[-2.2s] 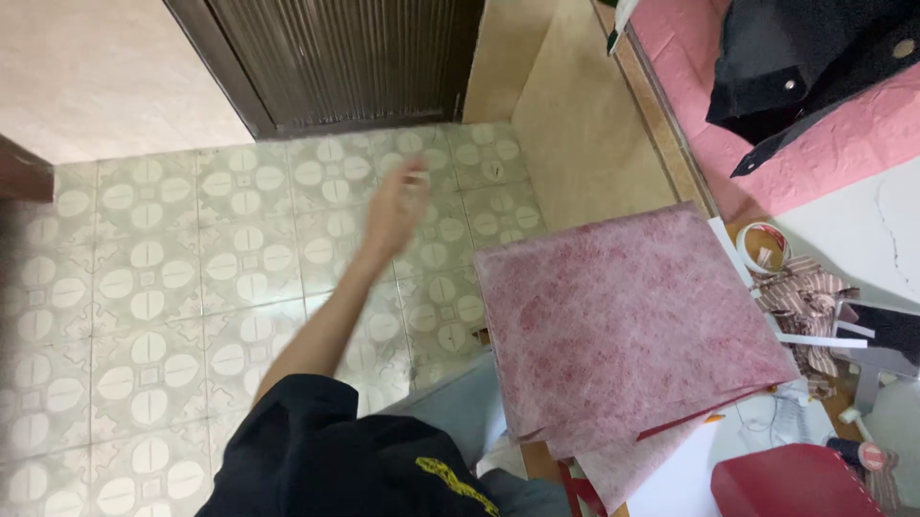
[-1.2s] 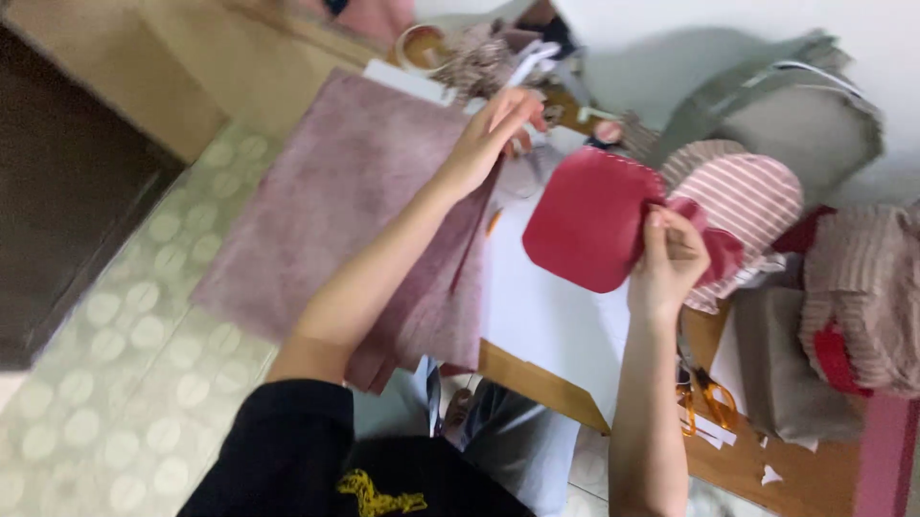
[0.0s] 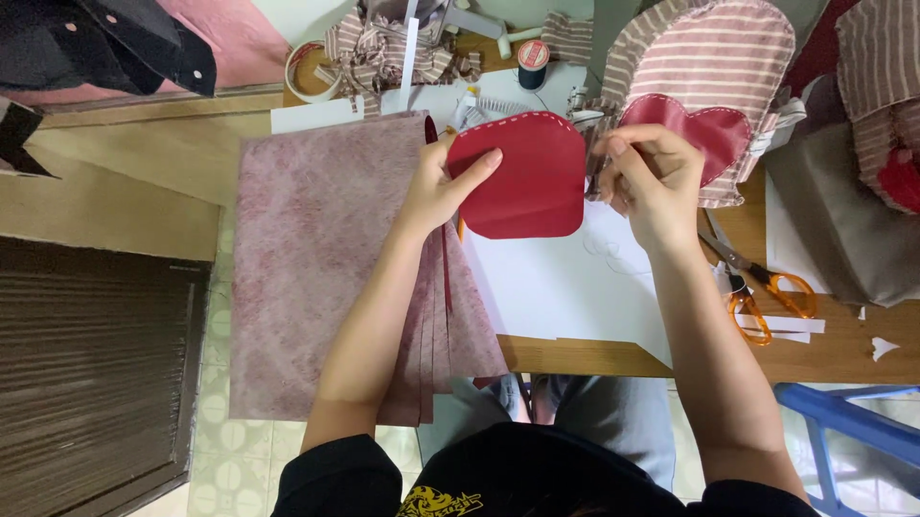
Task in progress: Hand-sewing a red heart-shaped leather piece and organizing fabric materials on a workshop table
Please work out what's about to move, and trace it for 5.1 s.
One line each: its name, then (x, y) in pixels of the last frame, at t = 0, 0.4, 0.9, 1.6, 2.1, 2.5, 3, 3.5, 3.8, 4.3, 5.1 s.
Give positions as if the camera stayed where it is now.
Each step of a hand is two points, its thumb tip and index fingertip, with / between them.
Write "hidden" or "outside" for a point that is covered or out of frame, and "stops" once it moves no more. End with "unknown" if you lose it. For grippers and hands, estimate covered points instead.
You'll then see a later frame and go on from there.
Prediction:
red leather piece with white backing: (519, 175) (523, 167) (507, 160) (508, 163) (512, 161) (514, 163) (504, 204) (499, 219) (485, 220) (474, 204) (498, 219)
sewing needle with white thread: (595, 152) (578, 155) (560, 192) (561, 210) (546, 218) (549, 216) (554, 213) hidden hidden hidden hidden
left hand: (506, 155)/(504, 153) (505, 143)/(495, 106) (528, 193)/(529, 182) (512, 197)/(509, 191) (505, 207)/(506, 205) (507, 206)/(510, 203) (490, 203)/(479, 192) (495, 165)/(484, 161) (478, 161)/(468, 155) (450, 148)/(436, 152) (495, 185)/(481, 180)
right hand: (614, 138)/(610, 136) (585, 170)/(588, 169) (559, 201)/(559, 190) (560, 218)/(563, 211) (557, 226)/(557, 221) (553, 231)/(552, 221) (570, 215)/(566, 210) (556, 206)/(554, 206) (596, 176)/(588, 177) (558, 191)/(549, 196) (577, 190)/(573, 194)

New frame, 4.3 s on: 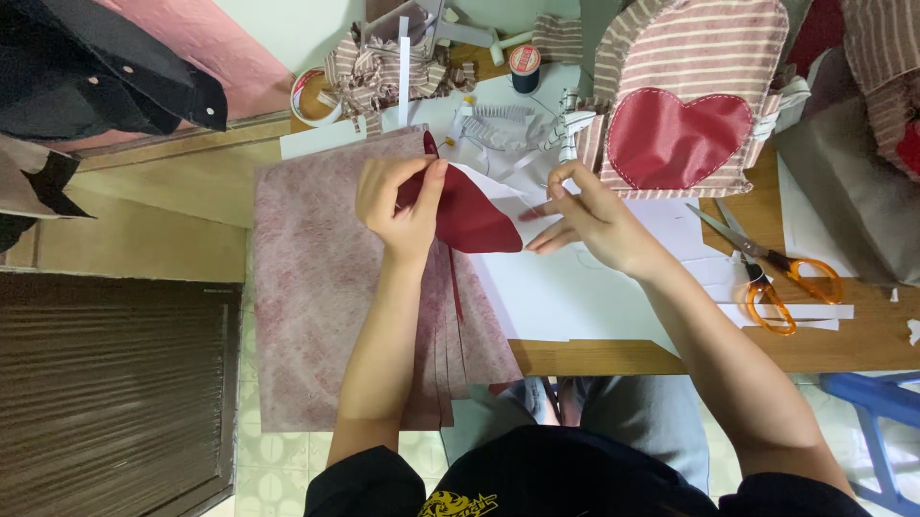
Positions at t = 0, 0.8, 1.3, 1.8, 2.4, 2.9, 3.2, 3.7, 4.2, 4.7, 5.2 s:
red leather piece with white backing: (471, 210) (497, 223) (493, 151) (499, 163) (506, 157) (514, 176) (509, 171) (512, 166) (505, 162) (502, 148) (502, 147)
sewing needle with white thread: hidden hidden (545, 204) (528, 222) (523, 228) (531, 219) (536, 220) (539, 226) (542, 231) (545, 236) (564, 246)
left hand: (443, 157)/(430, 162) (492, 189)/(476, 185) (522, 206)/(508, 202) (507, 223)/(504, 206) (498, 221)/(502, 213) (509, 209)/(507, 188) (500, 200)/(505, 201) (505, 210)/(518, 211) (499, 213)/(512, 212) (515, 230)/(499, 220) (513, 231)/(501, 219)
right hand: (557, 189)/(549, 195) (574, 186)/(570, 191) (559, 206)/(553, 201) (540, 225)/(540, 217) (534, 231)/(536, 226) (546, 220)/(548, 217) (548, 226)/(550, 223) (551, 222)/(550, 231) (552, 224)/(550, 233) (562, 234)/(559, 234) (590, 240)/(575, 252)

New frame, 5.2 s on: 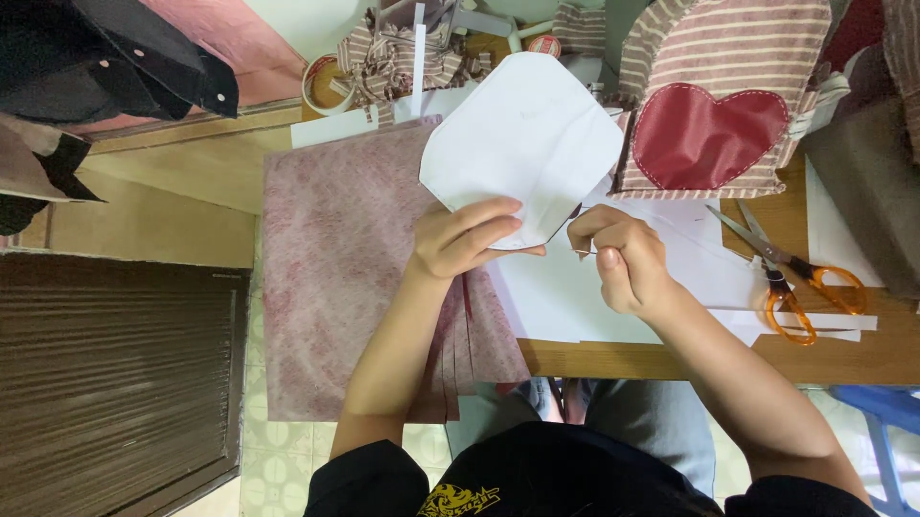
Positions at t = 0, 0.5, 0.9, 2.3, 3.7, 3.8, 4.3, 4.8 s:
red leather piece with white backing: (522, 148) (518, 148) (526, 148) (541, 152) (548, 153) (549, 153) (551, 155) (541, 158)
sewing needle with white thread: (582, 251) (568, 231) (557, 244) (553, 248) (549, 251) stops
left hand: (530, 235)/(518, 222) (523, 234)/(518, 221) (531, 237)/(523, 224) (540, 248)/(529, 238) (532, 250)/(519, 240) stops
right hand: (610, 246)/(593, 257) (589, 229)/(591, 226) (571, 249)/(573, 245) (576, 240)/(569, 240) (572, 244)/(555, 246) stops

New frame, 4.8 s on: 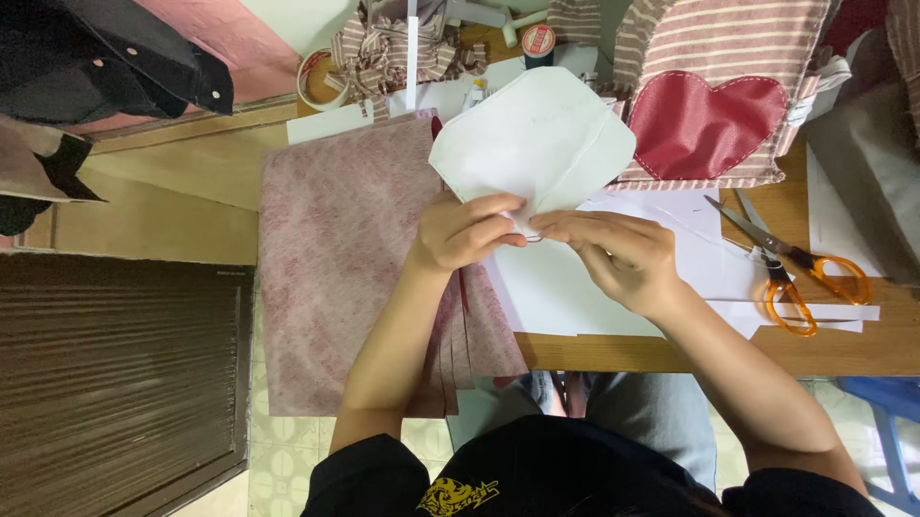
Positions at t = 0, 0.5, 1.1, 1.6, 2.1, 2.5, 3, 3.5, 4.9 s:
red leather piece with white backing: (532, 148) (519, 155) (525, 235) (558, 237) (551, 209) (532, 200) (484, 186) (494, 201) (517, 209)
sewing needle with white thread: (536, 238) (534, 236) (540, 209) (570, 191) (619, 159) (608, 162) (594, 169) hidden (577, 178)
left hand: (527, 232)/(512, 226) (525, 233)/(511, 218) (517, 199)/(517, 192) (529, 206)/(472, 111) (521, 175)/(524, 128) (523, 168)/(515, 152) (486, 158)/(481, 148) (486, 167)/(491, 148) (526, 187)/(508, 181)
right hand: (560, 229)/(546, 233) (548, 225)/(539, 230) (561, 201)/(546, 197) (580, 189)/(571, 193) (620, 166)/(610, 171) (622, 161)/(606, 164) (630, 157)/(607, 160) (637, 175)/(627, 140) (590, 170)/(584, 176)

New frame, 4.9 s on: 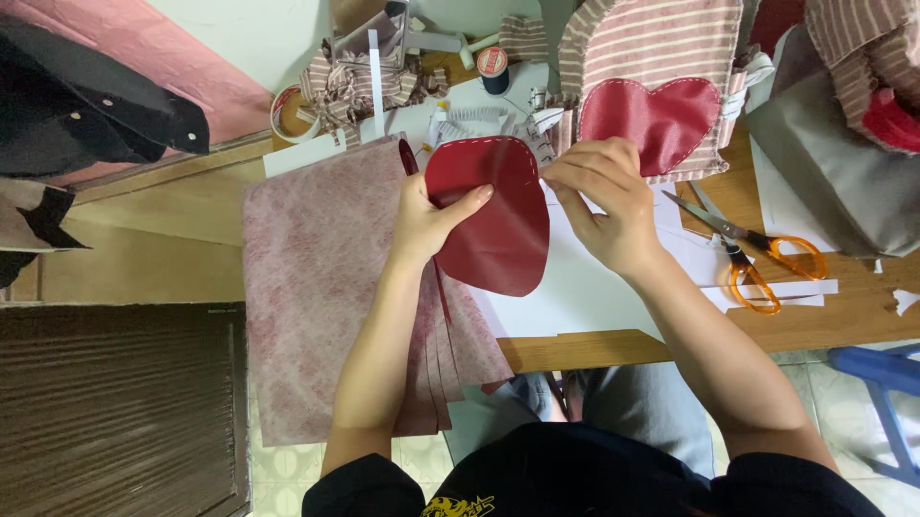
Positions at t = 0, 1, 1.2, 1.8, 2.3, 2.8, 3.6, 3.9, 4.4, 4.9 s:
red leather piece with white backing: (489, 214) (491, 209) (492, 210) (494, 212) (486, 195) (499, 205) stops
sewing needle with white thread: (539, 178) (549, 162) (542, 170) (531, 178) (537, 169) (543, 158) (546, 163) (548, 161) stops
left hand: (494, 192)/(477, 188) (489, 186)/(472, 177) (490, 188)/(475, 182) (495, 195)/(479, 192) (485, 180)/(470, 169) (496, 187)/(482, 180) (498, 191)/(485, 186) stops
right hand: (550, 170)/(545, 176) (559, 165)/(554, 162) (555, 167)/(550, 169) (549, 176)/(546, 181) (568, 159)/(560, 129) (551, 159)/(549, 157) (554, 162)/(552, 164) (557, 162)/(556, 165) (560, 161)/(559, 166) (568, 158)/(565, 162)

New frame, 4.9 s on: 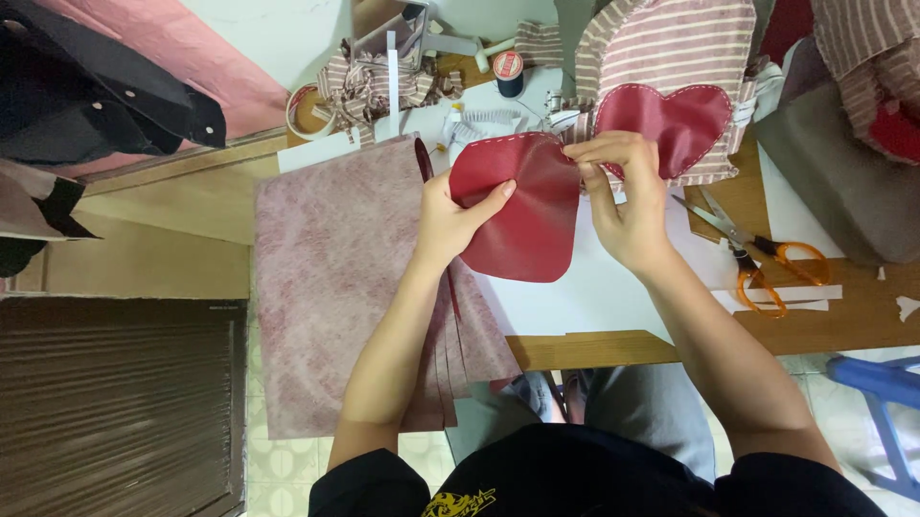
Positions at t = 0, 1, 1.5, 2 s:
left hand: (509, 193)/(497, 188) (516, 190)/(502, 174) (520, 179)/(509, 166) (509, 175)/(496, 161)
right hand: (584, 158)/(582, 162) (568, 157)/(572, 151) (587, 153)/(590, 148) (617, 148)/(613, 145)

